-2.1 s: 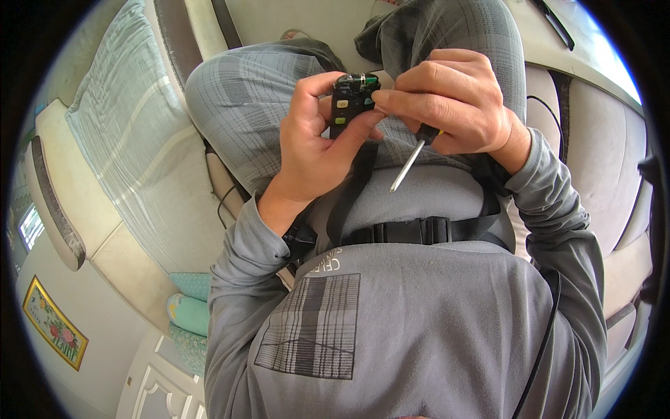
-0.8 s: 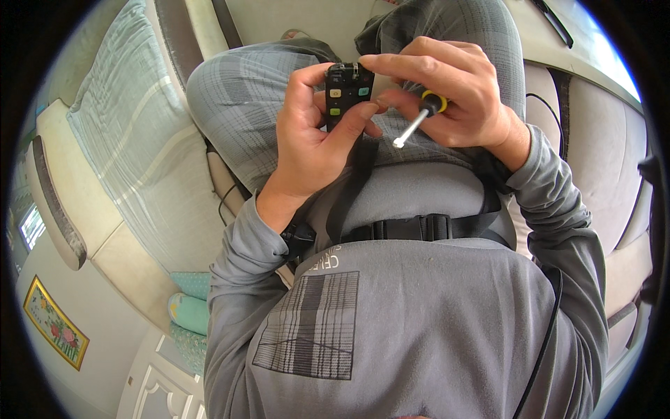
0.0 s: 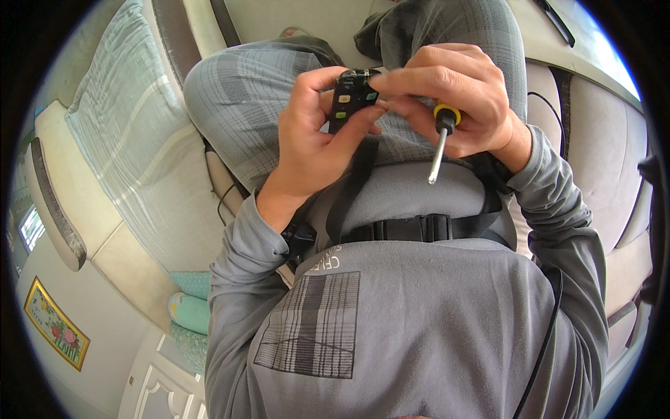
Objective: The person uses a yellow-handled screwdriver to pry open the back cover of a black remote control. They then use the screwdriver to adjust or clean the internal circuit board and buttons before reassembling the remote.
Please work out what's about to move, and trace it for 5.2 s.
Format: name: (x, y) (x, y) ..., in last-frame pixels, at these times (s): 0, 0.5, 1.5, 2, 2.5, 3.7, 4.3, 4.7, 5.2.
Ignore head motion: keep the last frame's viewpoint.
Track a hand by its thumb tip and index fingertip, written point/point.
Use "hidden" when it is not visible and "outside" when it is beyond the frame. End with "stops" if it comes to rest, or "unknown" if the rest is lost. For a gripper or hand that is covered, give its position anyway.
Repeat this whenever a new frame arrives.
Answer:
black remote control: (350, 103) (349, 112) (343, 115) (342, 106) (352, 123) (363, 128) (373, 133) stops
yellow-handled screwdriver: (445, 125) (426, 135) (420, 140) (430, 126) (421, 129) (377, 78) (373, 85) stops
left hand: (378, 110)/(350, 74) (375, 115)/(351, 77) (369, 112)/(347, 76) (370, 106)/(351, 72) (334, 95)/(372, 97) (351, 102)/(375, 106) (358, 109)/(372, 103) (361, 109)/(371, 107) (364, 109)/(371, 112)
right hand: (396, 104)/(366, 73) (390, 121)/(346, 99) (392, 131)/(339, 106) (393, 114)/(346, 92) (396, 117)/(349, 100) (363, 100)/(382, 92) (377, 102)/(386, 91) stops

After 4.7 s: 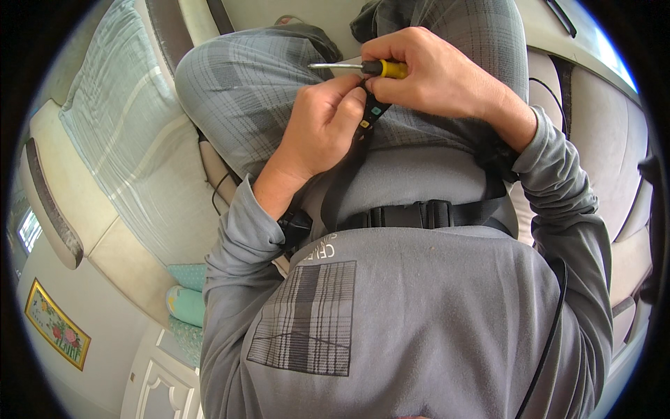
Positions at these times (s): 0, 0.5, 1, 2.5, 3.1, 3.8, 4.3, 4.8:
black remote control: (368, 116) (370, 118) (356, 109) (349, 90) (359, 112) (348, 112) (353, 113) (357, 114)
left hand: (356, 91)/(367, 91) (359, 92)/(367, 96) (342, 84)/(359, 83) (367, 90)/(373, 88) (360, 87)/(370, 98) (348, 84)/(372, 86) (351, 89)/(372, 88) (357, 92)/(373, 88)
right hand: (375, 85)/(384, 74) (374, 86)/(382, 74) (370, 89)/(376, 85) (369, 77)/(366, 88) (368, 80)/(367, 92) (372, 82)/(367, 89) stops

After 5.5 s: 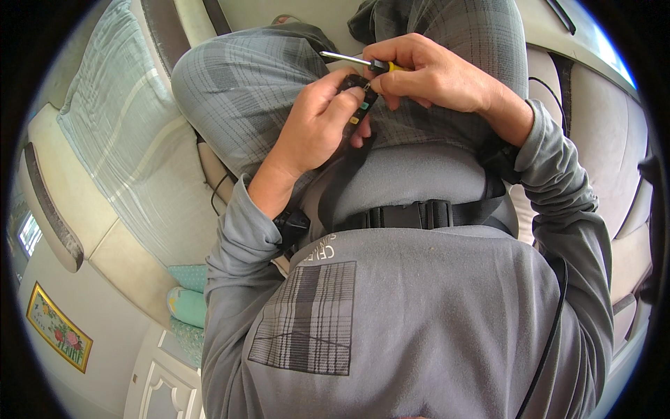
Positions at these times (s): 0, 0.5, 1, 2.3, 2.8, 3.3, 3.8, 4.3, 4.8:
black remote control: (358, 112) (347, 120) (345, 125) (353, 100) (356, 104) (353, 101) (323, 87) stops
yellow-handled screwdriver: (378, 66) (377, 65) (381, 71) (376, 80) (379, 85) (378, 82) (407, 84) (400, 85) (397, 82)
left hand: (358, 90)/(378, 86) (357, 84)/(379, 89) (360, 93)/(378, 92) (375, 109)/(374, 94) (378, 112)/(379, 94) (373, 109)/(372, 95) (343, 81)/(337, 70) (352, 87)/(341, 74) (350, 86)/(341, 77)
right hand: (374, 85)/(369, 86) (365, 104)/(377, 89) (369, 111)/(371, 85) (377, 97)/(380, 89) (385, 99)/(389, 90) (383, 96)/(374, 80) (417, 96)/(396, 72) (410, 96)/(387, 74) (404, 94)/(384, 73)

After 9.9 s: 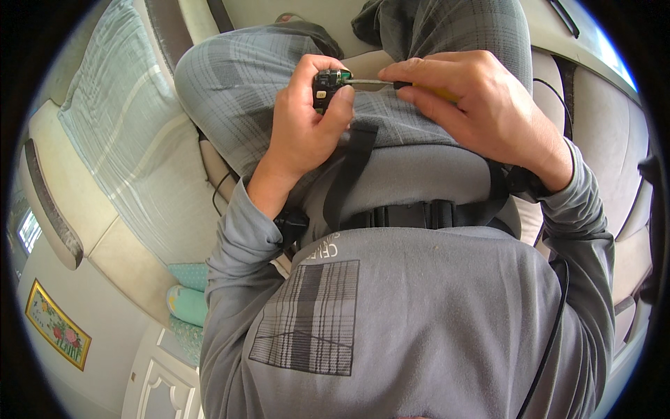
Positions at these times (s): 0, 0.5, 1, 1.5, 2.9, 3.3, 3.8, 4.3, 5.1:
black remote control: (326, 90) (324, 92) (325, 91) (324, 91) (326, 116) (326, 115) (325, 117) (328, 116) (339, 116)
left hand: (352, 89)/(342, 74) (349, 89)/(339, 74) (350, 88)/(340, 75) (350, 87)/(340, 74) (307, 70)/(342, 92) (310, 73)/(342, 94) (307, 70)/(342, 93) (316, 75)/(346, 93) (337, 84)/(354, 97)

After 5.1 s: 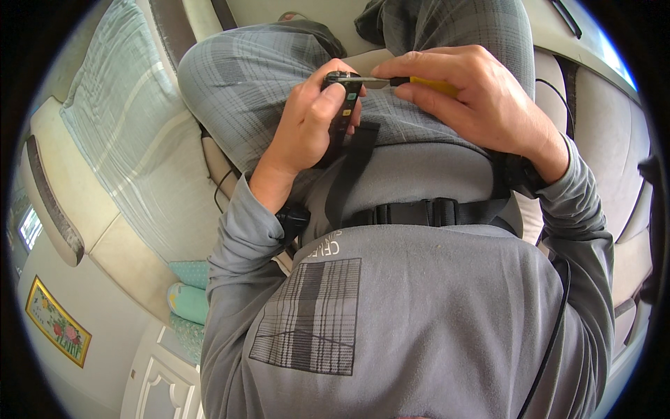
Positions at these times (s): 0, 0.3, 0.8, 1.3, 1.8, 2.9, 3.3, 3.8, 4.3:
yellow-handled screwdriver: (399, 81) (398, 95) (402, 87) (404, 91) (407, 88) (398, 94) (399, 95) (397, 93) (394, 89)
left hand: (341, 81)/(358, 94) (335, 70)/(359, 95) (323, 67)/(358, 99) (329, 80)/(356, 100) (344, 105)/(364, 98) (347, 101)/(372, 93) (347, 101)/(374, 99) (347, 101)/(372, 98) (343, 100)/(369, 95)
right hand: (406, 93)/(384, 74) (407, 107)/(383, 88) (412, 101)/(388, 80) (414, 105)/(390, 81) (415, 102)/(392, 79) (407, 103)/(383, 85) (408, 106)/(381, 87) (406, 104)/(382, 85) (404, 101)/(382, 85)

